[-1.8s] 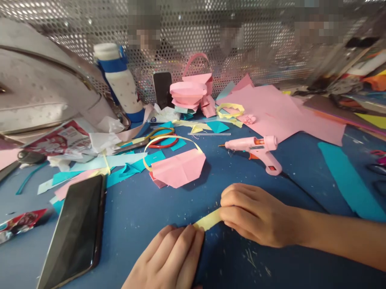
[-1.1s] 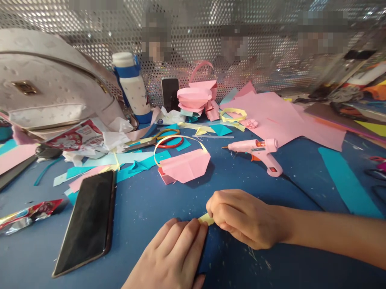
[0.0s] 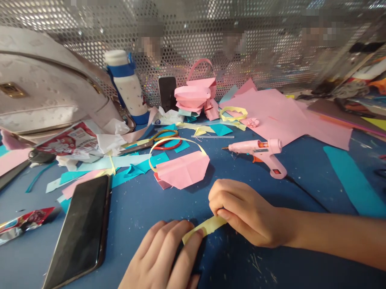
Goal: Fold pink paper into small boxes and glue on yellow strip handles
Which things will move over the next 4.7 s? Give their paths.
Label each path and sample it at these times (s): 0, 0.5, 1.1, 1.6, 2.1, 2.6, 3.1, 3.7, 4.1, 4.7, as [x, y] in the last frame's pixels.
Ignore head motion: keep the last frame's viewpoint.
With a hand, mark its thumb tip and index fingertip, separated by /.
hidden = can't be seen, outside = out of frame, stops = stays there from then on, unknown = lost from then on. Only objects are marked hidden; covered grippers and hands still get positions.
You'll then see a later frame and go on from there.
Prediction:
yellow paper strip: [207, 228] [210, 245] [203, 250] [203, 246] [209, 239] [216, 239] [202, 273] [217, 267] [221, 248] [218, 245]
pink hot glue gun: [261, 152] [261, 152] [261, 152] [261, 152] [261, 152] [261, 152] [261, 152] [261, 152] [262, 153] [258, 204]
left hand: [195, 260]/[199, 231] [181, 241]/[188, 250] [183, 243]/[187, 253] [183, 244]/[186, 251] [191, 258]/[203, 244] [186, 246]/[199, 249] [176, 238]/[188, 232] [191, 263]/[214, 254] outside outside/[230, 283]
right hand: [221, 210]/[218, 220] [213, 255]/[215, 233] [212, 241]/[212, 238] [213, 240]/[218, 243] [214, 250]/[200, 231] [219, 223]/[206, 238] [231, 226]/[232, 250] [322, 185]/[304, 171] [262, 164]/[254, 163] [264, 228]/[251, 230]

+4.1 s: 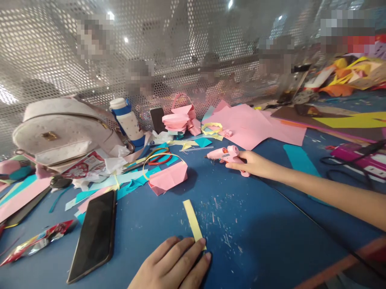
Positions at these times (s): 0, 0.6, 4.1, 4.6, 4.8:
pink hot glue gun: [229, 157] [217, 192] [241, 250] [253, 228] [257, 220]
left hand: [202, 274]/[211, 255] [190, 259]/[202, 249] [188, 270]/[188, 273] [189, 262]/[187, 270] [194, 255]/[193, 259]
right hand: [225, 164]/[225, 165] [217, 203]/[214, 210] [245, 259]/[270, 266] unknown

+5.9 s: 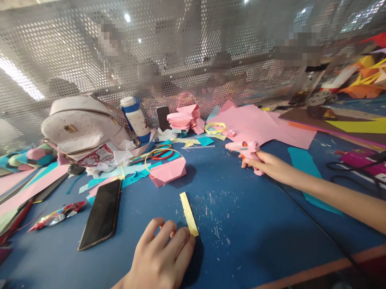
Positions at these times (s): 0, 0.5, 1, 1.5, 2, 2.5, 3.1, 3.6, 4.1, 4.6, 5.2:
yellow paper strip: [189, 214] [189, 214] [189, 214] [188, 214] [194, 216] [188, 212] [189, 213] [182, 208] [180, 207] [179, 204] [176, 190]
left hand: [189, 242]/[192, 238] [191, 235]/[188, 240] [189, 234]/[187, 242] [189, 234]/[185, 242] [183, 240]/[178, 238] [175, 231]/[172, 231] [171, 232]/[173, 237] [163, 219]/[162, 228] [157, 207]/[154, 214] [158, 206]/[153, 213] [159, 196]/[157, 201]
right hand: [244, 158]/[243, 165] [265, 174]/[278, 176] [190, 187]/[186, 187] [185, 190]/[181, 186] [192, 192]/[196, 184] [199, 188]/[204, 189] [201, 188]/[205, 190] [201, 188]/[204, 185] [202, 209]/[207, 198] [198, 209]/[204, 206] [193, 187]/[197, 188]

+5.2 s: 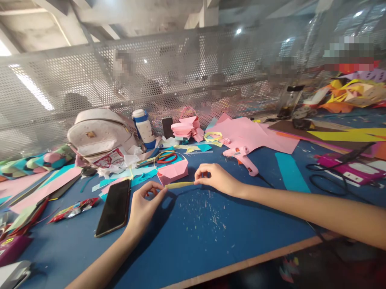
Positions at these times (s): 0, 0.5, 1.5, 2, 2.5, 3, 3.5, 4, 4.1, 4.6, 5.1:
yellow paper strip: [180, 185] [174, 179] [175, 178] [175, 178] [174, 178] [174, 178] [175, 178] [175, 177] [175, 176] [176, 176] [179, 183]
pink paper box with yellow handle: [173, 171] [173, 171] [173, 171] [173, 171] [173, 170] [171, 172] [169, 174] [171, 174] [171, 173] [172, 173] [175, 179]
right hand: [194, 182]/[198, 183] [186, 171]/[188, 172] [186, 172]/[186, 172] [185, 172]/[187, 170] [183, 177]/[182, 163] [180, 177]/[178, 169] [177, 181]/[177, 169] [182, 171]/[180, 165] [183, 169]/[180, 164] stops

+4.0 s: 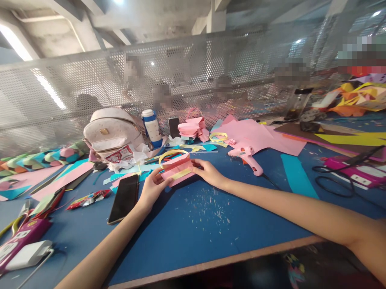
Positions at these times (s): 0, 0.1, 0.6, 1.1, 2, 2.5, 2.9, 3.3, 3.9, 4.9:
left hand: [174, 177]/[169, 168] [174, 177]/[169, 168] [171, 178]/[171, 171] [180, 186]/[181, 185] [180, 185]/[178, 188] [176, 184]/[175, 186] [173, 184]/[171, 189] [176, 186]/[173, 188] [173, 185]/[174, 185] [184, 186]/[183, 188]
right hand: [188, 167]/[186, 162] [189, 166]/[187, 162] [192, 161]/[188, 160] [192, 163]/[190, 160] [189, 170]/[186, 161] [189, 169]/[187, 162] [187, 180]/[186, 170] [184, 181]/[186, 179] [191, 173]/[186, 172] [184, 189]/[186, 181]

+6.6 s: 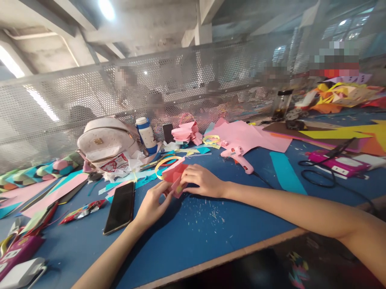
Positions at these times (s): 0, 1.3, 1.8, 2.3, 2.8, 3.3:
yellow paper strip: [179, 189] [184, 189] [177, 191] [175, 199] [174, 187] [176, 183]
pink paper box with yellow handle: [174, 175] [179, 181] [176, 183] [175, 191] [175, 184] [178, 181]
left hand: [173, 191]/[175, 194] [173, 190]/[171, 197] [168, 185]/[170, 188] [161, 183]/[164, 187] [173, 192]/[153, 165] [186, 201]/[161, 167]
right hand: [183, 192]/[182, 187] [190, 171]/[188, 163] [185, 186]/[185, 182] [178, 196]/[171, 180] [181, 176]/[174, 164] [183, 176]/[177, 160]

